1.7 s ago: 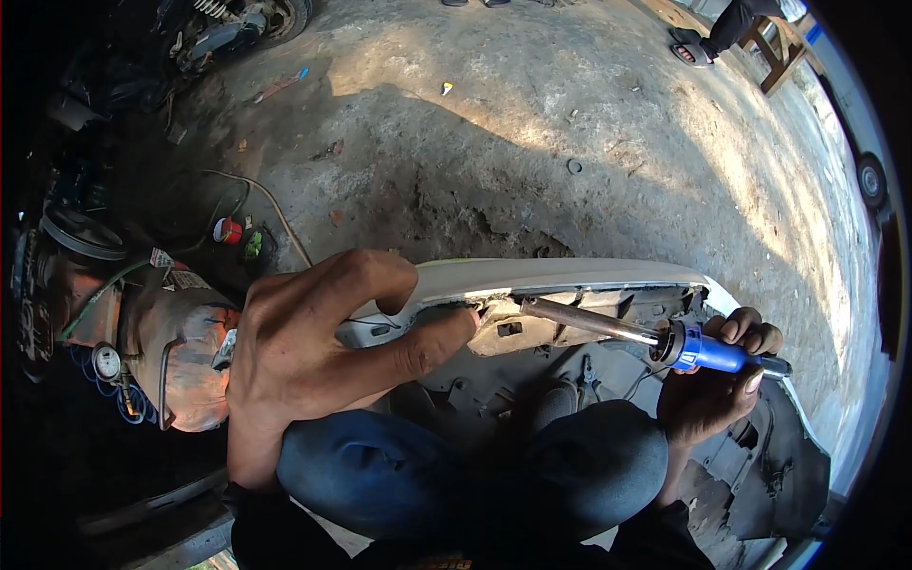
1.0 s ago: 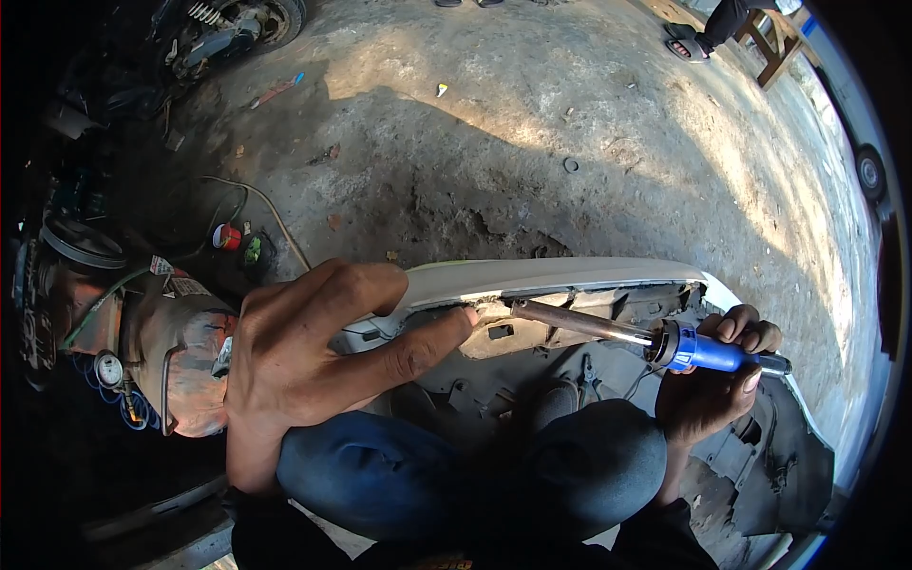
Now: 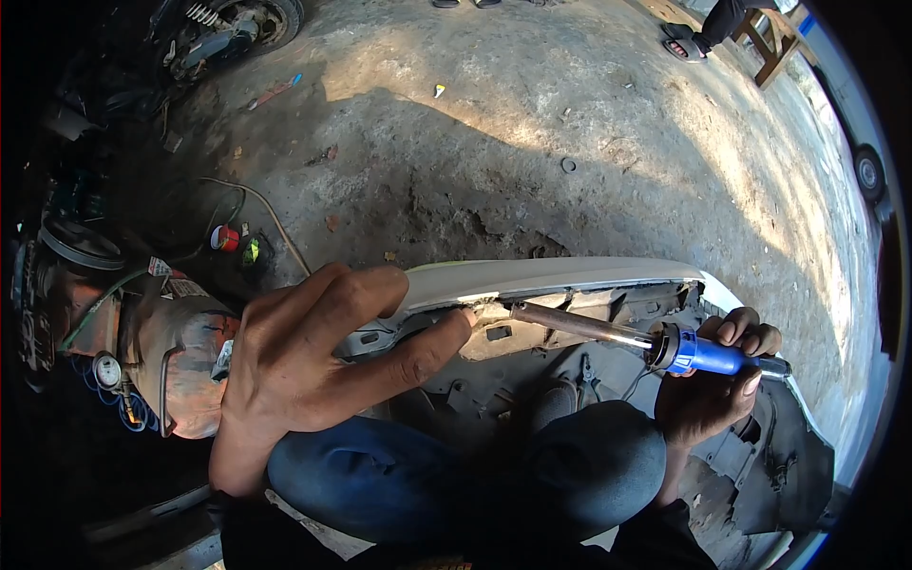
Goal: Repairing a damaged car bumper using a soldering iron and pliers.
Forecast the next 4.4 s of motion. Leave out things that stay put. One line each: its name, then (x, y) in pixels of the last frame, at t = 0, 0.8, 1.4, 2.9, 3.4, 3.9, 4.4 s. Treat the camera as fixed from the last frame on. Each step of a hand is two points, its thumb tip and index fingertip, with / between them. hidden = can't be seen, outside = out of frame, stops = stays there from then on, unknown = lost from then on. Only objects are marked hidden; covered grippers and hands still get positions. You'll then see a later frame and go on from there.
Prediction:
blue-handled soldering iron: (657, 346) (657, 343) (658, 344) (652, 341) (651, 340) (645, 341) (773, 295)
left hand: (417, 345)/(461, 324) (410, 333)/(464, 320) (415, 332)/(465, 319) (415, 336)/(451, 325) (418, 337)/(447, 325) (415, 332)/(442, 327) (351, 388)/(302, 320)
right hand: (767, 375)/(749, 342) (766, 373)/(748, 343) (765, 374)/(746, 345) (765, 372)/(746, 341) (764, 368)/(745, 334) (762, 369)/(742, 333) (795, 342)/(784, 321)

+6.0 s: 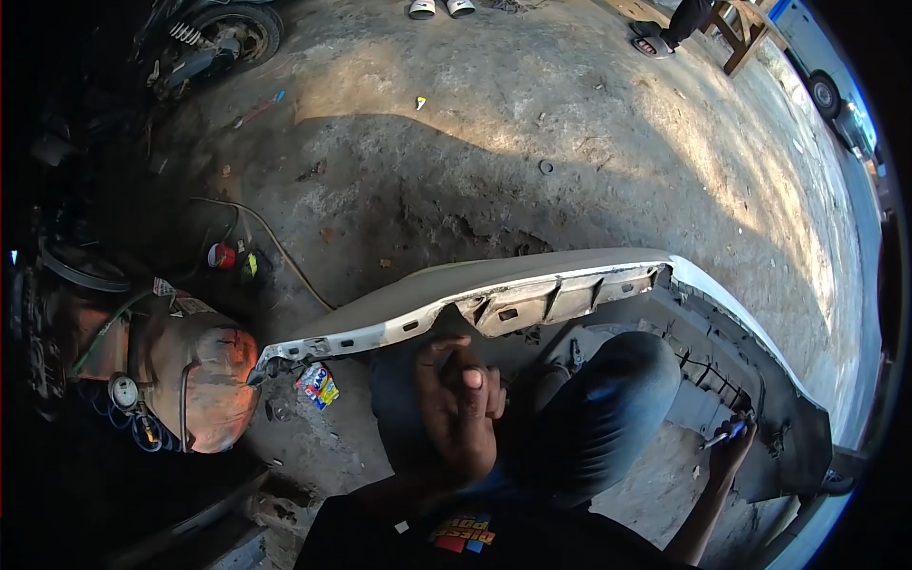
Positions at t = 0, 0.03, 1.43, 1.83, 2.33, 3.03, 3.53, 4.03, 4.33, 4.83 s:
blue-handled soldering iron: (727, 433) (723, 437) (624, 479) (624, 479) hidden hidden hidden hidden hidden hidden
combination pliers with teal grips: hidden hidden (579, 461) hidden hidden (729, 368) (565, 384) (550, 383) (543, 386) (542, 388)
left hand: (474, 367)/(481, 341) (465, 366)/(468, 333) (386, 319)/(392, 281) (406, 357)/(415, 326) (505, 344)/(517, 331) (499, 373)/(501, 365) (525, 375)/(520, 369) (531, 379)/(523, 373) (524, 379)/(520, 370) (522, 384)/(519, 375)
right hand: (754, 415)/(746, 412) (749, 419)/(742, 417) (552, 472)/(552, 468) (577, 418)/(583, 417) (595, 346)/(600, 337) (687, 432)/(672, 346) (541, 419)/(535, 381) (530, 424)/(526, 368) (523, 412)/(525, 356) (521, 409)/(522, 354)

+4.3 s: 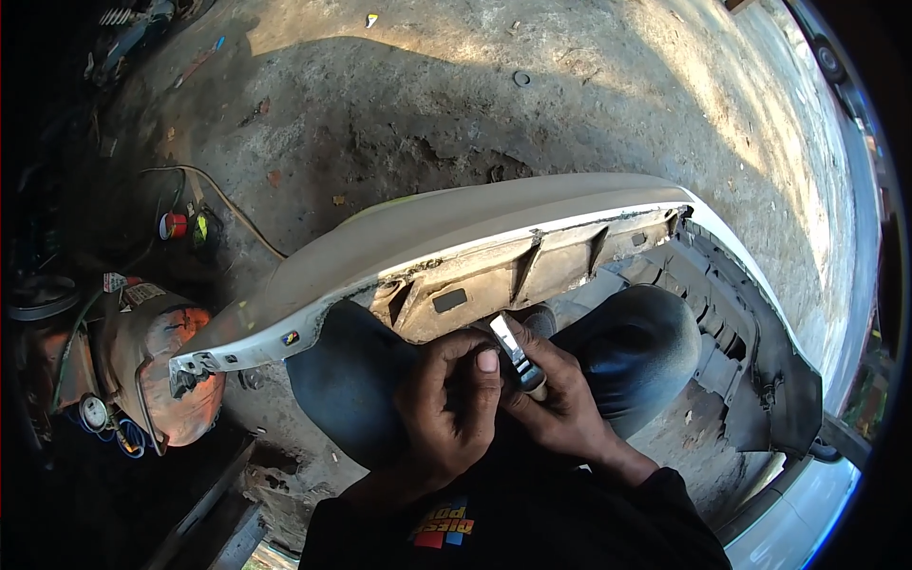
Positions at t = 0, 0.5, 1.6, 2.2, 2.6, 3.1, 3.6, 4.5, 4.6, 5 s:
combination pliers with teal grips: (519, 359) (517, 362) (531, 388) (525, 379) (523, 390) (595, 359) (781, 410) (753, 339) (740, 399) (525, 380)
short thin metal wire: hidden hidden hidden hidden (392, 348) hidden hidden (492, 359) (499, 373) (433, 387)
left hand: (491, 360)/(486, 344) (489, 363)/(486, 349) (487, 357)/(520, 366) (471, 335)/(492, 343) (418, 354)/(437, 348) (475, 353)/(486, 349) (445, 338)/(470, 336) (485, 374)/(473, 351) (489, 392)/(463, 363) (426, 407)/(372, 374)
right hand: (494, 392)/(493, 321) (491, 389)/(490, 320) (507, 432)/(500, 406) (488, 422)/(476, 392) (480, 412)/(479, 385) (514, 373)/(519, 346) (762, 410)/(758, 386) (705, 343)/(736, 289) (667, 409)/(710, 311) (552, 401)/(500, 316)

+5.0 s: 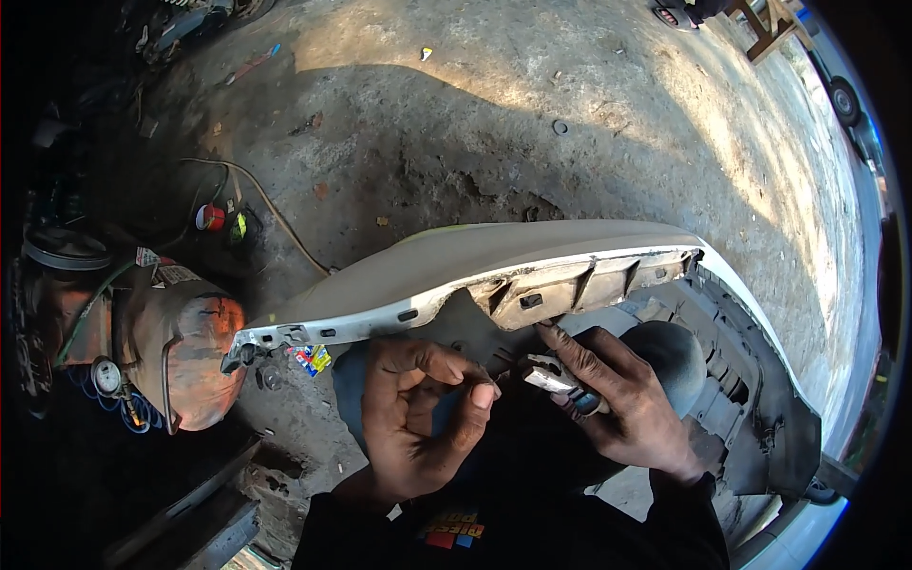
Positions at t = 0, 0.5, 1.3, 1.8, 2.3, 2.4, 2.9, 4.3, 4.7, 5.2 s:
combination pliers with teal grips: (561, 385) (548, 390) (544, 401) (545, 397) (539, 377) (543, 371) (556, 369) (551, 379) (567, 423) (583, 282)
short thin metal wire: (497, 376) (506, 376) (500, 402) (500, 397) (501, 366) (507, 365) (517, 360) (515, 370) (517, 430) (501, 277)
left hand: (488, 395)/(448, 362) (492, 392)/(453, 356) (488, 406)/(454, 369) (491, 401)/(454, 370) (513, 389)/(489, 384) (512, 384)/(486, 377) (519, 388)/(495, 362) (504, 383)/(506, 363) (506, 423)/(506, 412) (432, 312)/(425, 266)
right hand: (580, 408)/(549, 326) (531, 416)/(522, 336) (572, 407)/(524, 353) (575, 405)/(526, 355) (556, 402)/(532, 336) (555, 400)/(537, 331) (557, 389)/(550, 321) (570, 397)/(544, 338) (592, 413)/(560, 364) (631, 286)/(574, 224)

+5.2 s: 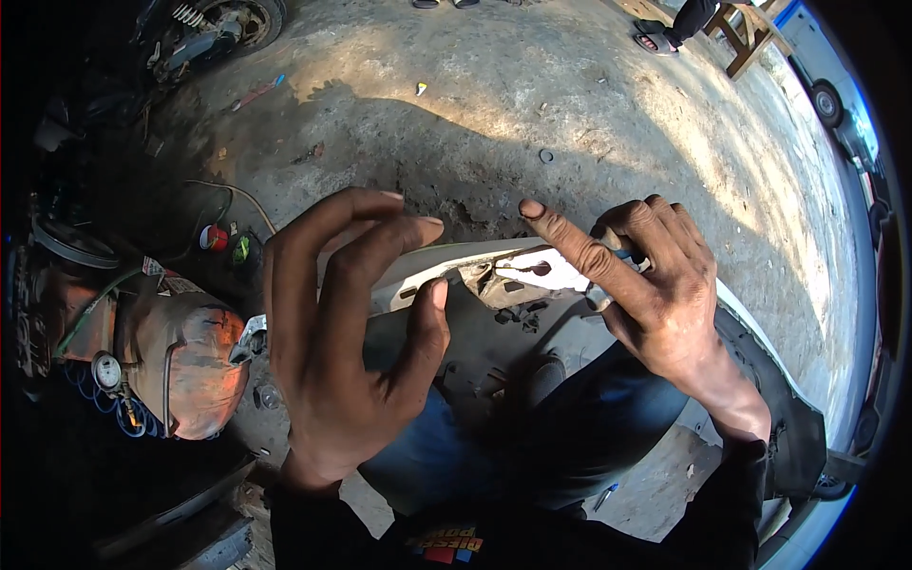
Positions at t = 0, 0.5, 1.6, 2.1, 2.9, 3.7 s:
combination pliers with teal grips: (561, 271) (546, 258) (563, 254) (500, 211) (563, 234) (549, 255)
short thin metal wire: (487, 269) (470, 260) (473, 258) (462, 263) (470, 264) (470, 263)
left hand: (427, 286)/(421, 241) (451, 291)/(450, 239) (458, 281)/(448, 264) (465, 294)/(445, 271) (462, 283)/(449, 261) (459, 283)/(442, 259)
right hand: (608, 277)/(547, 215) (595, 258)/(520, 209) (604, 282)/(552, 204) (486, 272)/(500, 207) (579, 279)/(540, 204) (599, 281)/(554, 225)

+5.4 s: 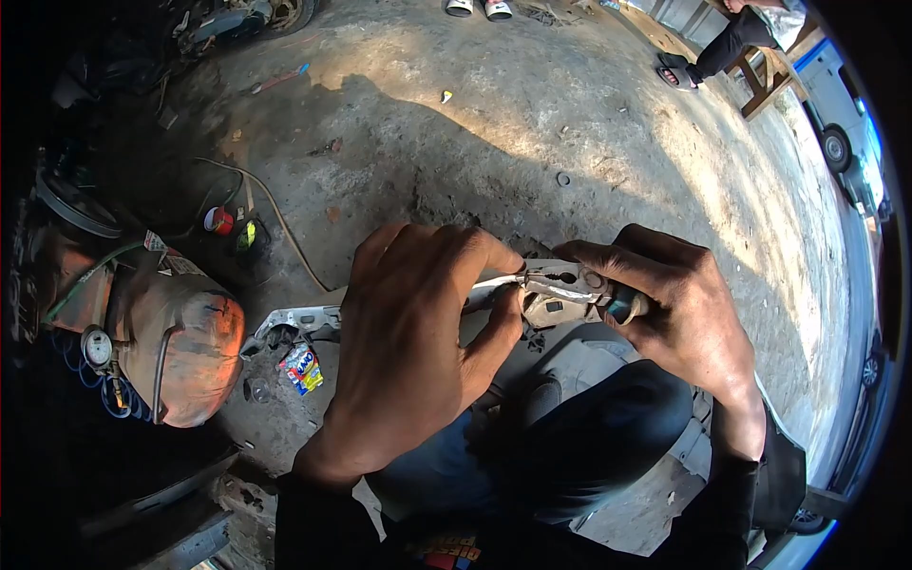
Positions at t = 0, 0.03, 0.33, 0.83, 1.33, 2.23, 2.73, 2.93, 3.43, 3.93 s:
combination pliers with teal grips: (587, 285) (591, 284) (604, 301) (611, 325) (594, 289) (582, 276) (603, 258) (614, 263) (632, 304) (579, 304)
short thin metal wire: (522, 278) (525, 278) (539, 298) (547, 338) (531, 295) (516, 289) (518, 288) (517, 292) (519, 292) (512, 291)
left hand: (509, 300)/(501, 274) (510, 299)/(502, 272) (513, 306)/(520, 287) (529, 344)/(522, 325) (496, 313)/(510, 286) (505, 309)/(499, 276) (504, 304)/(492, 286) (502, 300)/(501, 283) (497, 301)/(503, 286) (502, 306)/(493, 276)
right hand: (624, 315)/(582, 250) (624, 314)/(584, 251) (615, 325)/(589, 261) (606, 329)/(587, 271) (623, 303)/(585, 249) (618, 280)/(564, 244) (635, 283)/(587, 238) (629, 290)/(595, 226) (643, 335)/(622, 265) (612, 338)/(587, 260)

